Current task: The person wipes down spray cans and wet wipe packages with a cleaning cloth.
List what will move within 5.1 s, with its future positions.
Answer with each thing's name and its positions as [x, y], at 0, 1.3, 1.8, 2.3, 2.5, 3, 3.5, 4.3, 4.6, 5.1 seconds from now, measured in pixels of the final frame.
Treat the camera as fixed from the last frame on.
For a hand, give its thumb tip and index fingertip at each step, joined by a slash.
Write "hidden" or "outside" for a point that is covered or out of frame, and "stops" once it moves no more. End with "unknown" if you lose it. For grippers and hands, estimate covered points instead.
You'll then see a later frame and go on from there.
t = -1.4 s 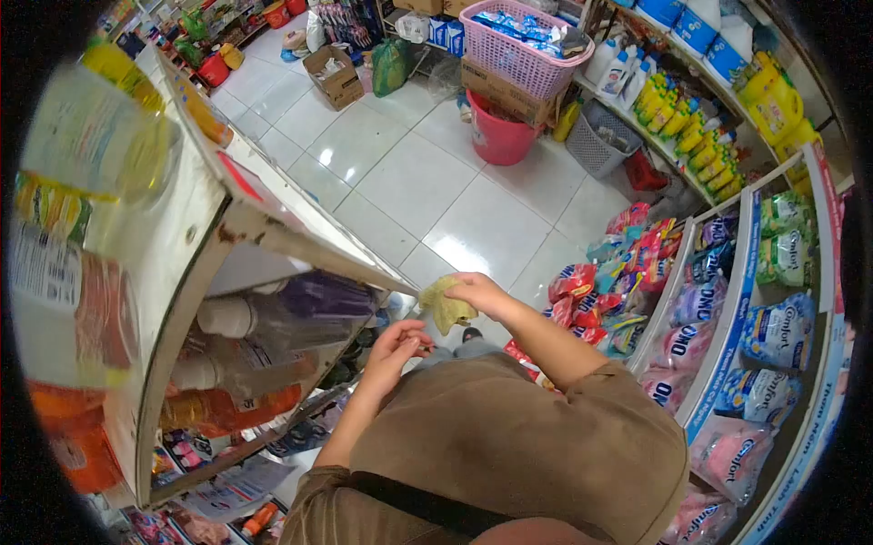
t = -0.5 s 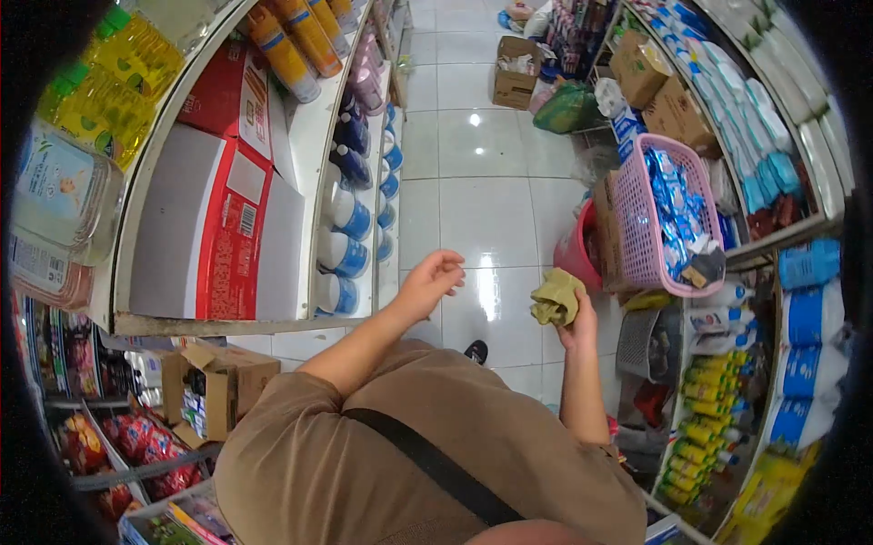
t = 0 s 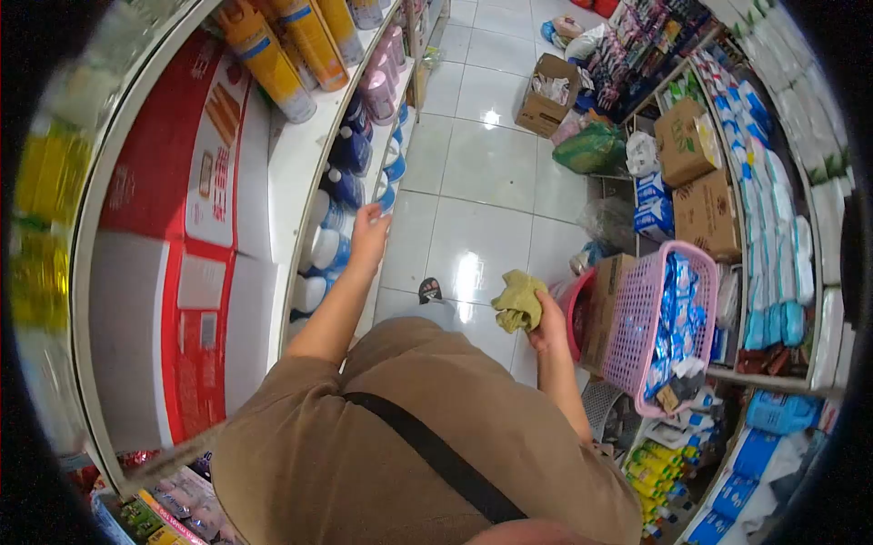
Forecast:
yellow-green cleaning cloth: [517, 301] outside outside outside outside outside [488, 4] [491, 157] [500, 157] [551, 49]
yellow insect spray can: [270, 65] outside outside outside outside outside [430, 5] [448, 63] [449, 67] [522, 58]
left hand: [388, 217]/[378, 206] [502, 4]/outside outside outside outside [496, 23]/[515, 34] [473, 43]/[433, 41] [484, 115]/[451, 91] [498, 125]/[447, 91] [527, 107]/[497, 77]
right hand: [539, 290]/[528, 287] outside outside outside [520, 4]/outside outside [483, 23]/outside [459, 103]/[439, 122] [468, 116]/[461, 122] [553, 26]/[527, 21]

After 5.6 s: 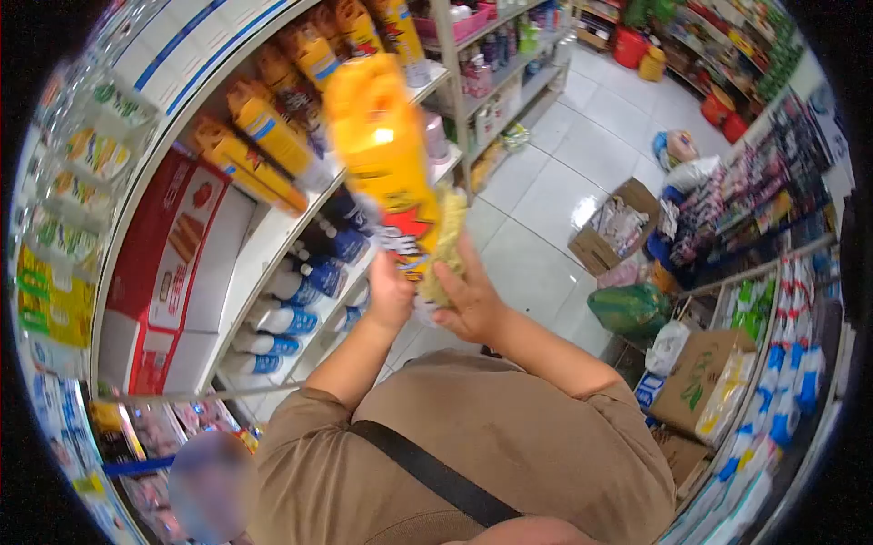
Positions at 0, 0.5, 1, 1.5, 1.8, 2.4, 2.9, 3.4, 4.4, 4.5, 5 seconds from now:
yellow-green cleaning cloth: [445, 245] [365, 245] [435, 227] [442, 186] [441, 173] [482, 119] [501, 93] [484, 31] [662, 39] [674, 49] [684, 91]
yellow insect spray can: [393, 191] [283, 261] [212, 243] [211, 203] [210, 213] [223, 203] stops
yellow insect spray can: [316, 61] [316, 61] [316, 61] [316, 61] [316, 61] [316, 61] [334, 75] [466, 56] [641, 49] [659, 60] [697, 66]
left hand: [403, 286]/[405, 222] [368, 304]/[325, 264] [254, 234]/[233, 244] [237, 201]/[224, 210] [236, 213]/[221, 222] [369, 122]/[330, 128] [381, 110]/[355, 114] [471, 136]/[457, 124] [569, 93]/[614, 129] [604, 105]/[628, 137] [669, 127]/[648, 104]
right hand: [429, 317]/[429, 263] [390, 283]/[372, 240] [430, 207]/[423, 208] [442, 164]/[436, 168] [438, 152]/[434, 157] [477, 104]/[470, 111] [503, 83]/[493, 84] [479, 54]/[476, 37] [659, 47]/[658, 34] [680, 54]/[669, 40] [678, 87]/[677, 76]

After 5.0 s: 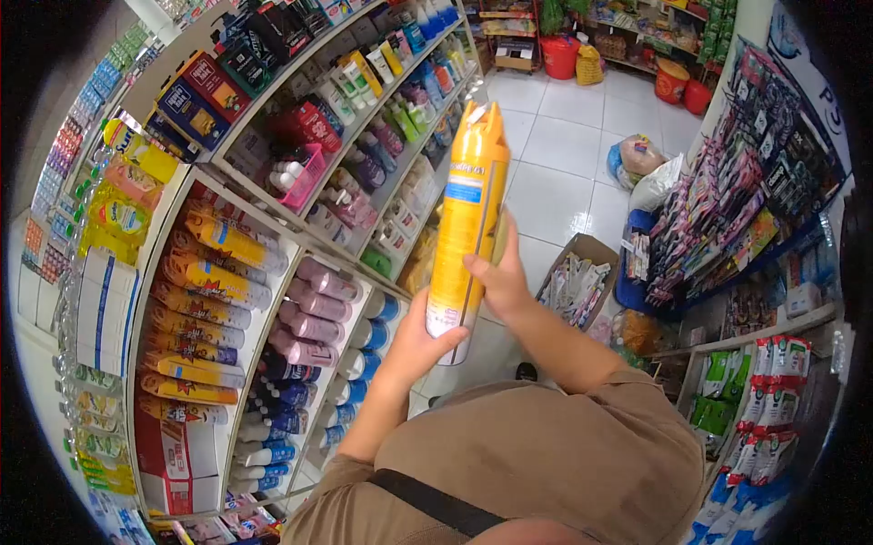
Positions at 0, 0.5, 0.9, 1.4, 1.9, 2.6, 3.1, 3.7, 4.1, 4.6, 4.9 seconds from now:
yellow-green cleaning cloth: [499, 238] [478, 231] [536, 186] [520, 231] [517, 218] [514, 206] [514, 221] [462, 279] [426, 293] [398, 313] [378, 316]
yellow insect spray can: [467, 232] [445, 247] [471, 227] [488, 200] [483, 241] [472, 252] [467, 250] [411, 281] [365, 287] [287, 310] [268, 315]
left hand: [462, 330]/[443, 288] [432, 331]/[454, 308] [474, 348]/[447, 288] [486, 333]/[435, 262] [476, 312]/[442, 257] [447, 315]/[424, 266] [430, 333]/[422, 285] [445, 351]/[422, 292] [421, 348]/[381, 297] [365, 340]/[327, 310] [318, 326]/[291, 309]
right hand: [471, 254]/[493, 204] [453, 291]/[453, 248] [503, 239]/[516, 190] [486, 256]/[523, 192] [499, 211]/[494, 202] [494, 199]/[506, 189] [469, 241]/[520, 179] [421, 307]/[465, 229] [405, 326]/[416, 253] [390, 360]/[377, 300] [375, 356]/[366, 302]

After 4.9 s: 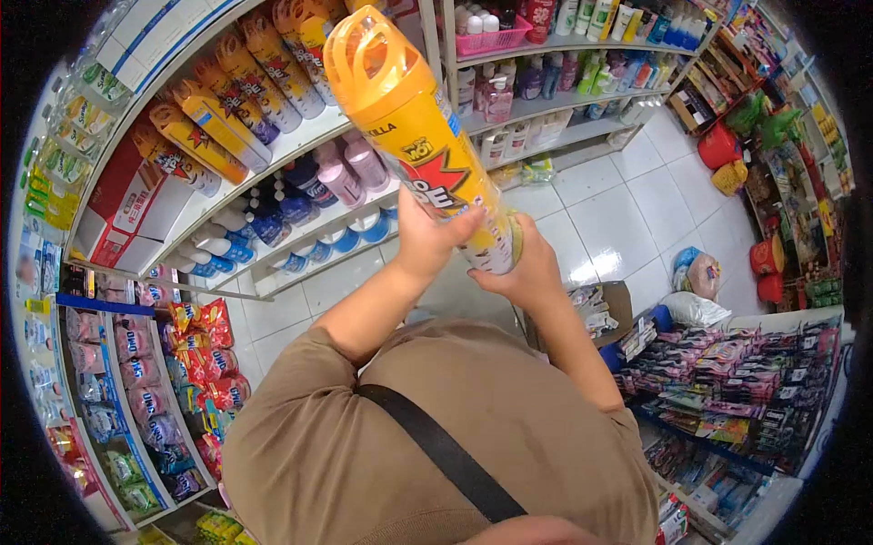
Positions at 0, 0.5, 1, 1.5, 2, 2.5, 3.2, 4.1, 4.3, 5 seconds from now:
yellow-green cleaning cloth: [514, 238] [461, 229] [396, 216] [309, 206] [302, 197] [313, 173] [335, 158] [365, 153] [390, 162] [373, 152]
yellow insect spray can: [426, 147] [357, 166] [290, 191] [223, 211] [225, 191] [223, 193] [244, 198] [290, 222] [333, 232] [300, 177]
clear plastic wrapper: hidden hidden hidden hidden hidden hidden [173, 198] [161, 210] [180, 291] [335, 218]
left hand: [481, 211]/[451, 162] [339, 154]/[323, 114] [205, 161]/[208, 135] [134, 207]/[130, 190] [181, 173]/[141, 186] [142, 186]/[122, 208] [195, 166]/[146, 222] [142, 243]/[141, 231] [119, 332]/[116, 319] [306, 154]/[279, 161]
right hand: [476, 273]/[512, 215] [430, 273]/[452, 211] [380, 264]/[386, 204] [306, 248]/[300, 199] [295, 239]/[290, 197] [315, 211]/[296, 173] [353, 188]/[316, 167] [388, 181]/[348, 160] [414, 183]/[376, 174] [384, 176]/[354, 158]

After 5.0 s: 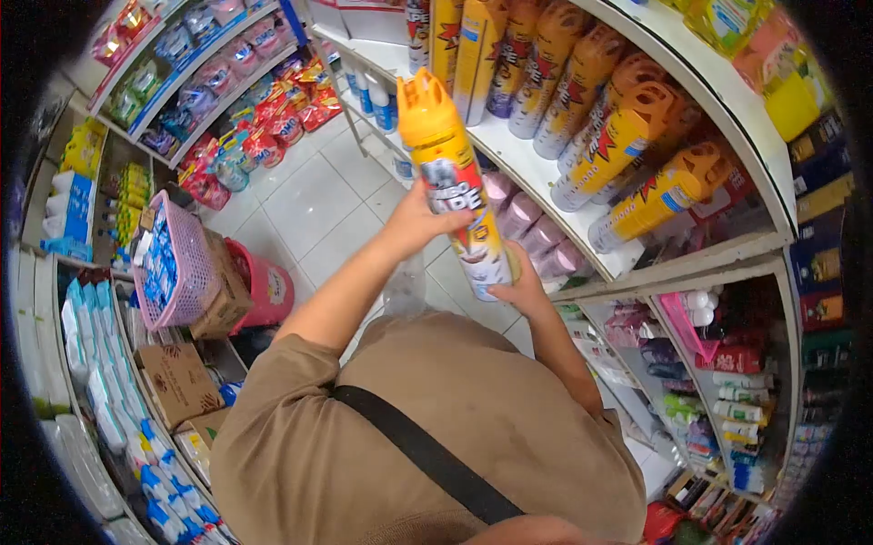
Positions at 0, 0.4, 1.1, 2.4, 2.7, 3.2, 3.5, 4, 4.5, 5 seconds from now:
yellow-green cleaning cloth: [511, 262] [529, 252] [544, 309] [430, 279] [376, 283] [307, 344] [278, 333] [252, 315] [224, 299] [216, 381]
yellow insect spray can: [454, 188] [460, 133] [565, 108] [560, 121] stops
clear plastic wrapper: [405, 279] [479, 221] [509, 185] [404, 257] [283, 327] [185, 446] [210, 440] [191, 470] hidden hidden
left hand: [465, 210]/[451, 170] [500, 181]/[480, 132] [572, 138]/[553, 97] [411, 281]/[412, 243] [293, 331]/[286, 323] [183, 449]/[175, 449] [210, 452]/[220, 462] [187, 474]/[200, 481] [181, 542]/[190, 534] [170, 530]/[175, 518]
right hand: [486, 290]/[500, 240] [524, 254]/[536, 238] [549, 304]/[555, 297] [434, 249]/[415, 248] [375, 258]/[367, 267] [292, 326]/[297, 330] [264, 317]/[267, 321] [238, 304]/[243, 311] [210, 295]/[215, 299] [200, 378]/[207, 381]

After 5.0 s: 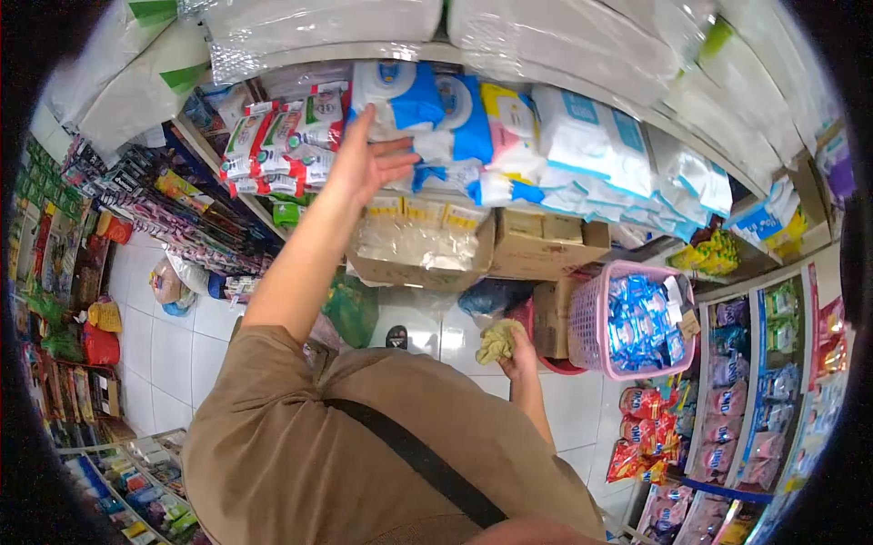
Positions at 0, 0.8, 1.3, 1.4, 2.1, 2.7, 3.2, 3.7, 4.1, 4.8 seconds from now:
yellow-green cleaning cloth: [496, 341] [563, 350] [617, 355] [639, 375] [634, 433] [640, 474] [641, 467] [605, 516] [564, 544] outside
blue and white wet wipe pack: [393, 95] [484, 244] [584, 352] [595, 376] [608, 454] [597, 480] [618, 465] [614, 496] outside outside
left hand: [370, 110]/[390, 123] [408, 308]/[450, 280] [556, 342]/[569, 349] [573, 358]/[590, 373] [603, 426]/[607, 449] [602, 455]/[595, 478] [616, 448]/[609, 468] [615, 481]/[601, 487] [585, 519]/[600, 528] [476, 511]/[482, 501]
right hand: [515, 327]/[507, 323] [501, 247]/[480, 234] [599, 363]/[617, 344] [614, 391]/[629, 366] [621, 452]/[621, 432] [629, 482]/[633, 467] [620, 473]/[637, 458] [598, 514]/[601, 512] outside/[551, 541] outside

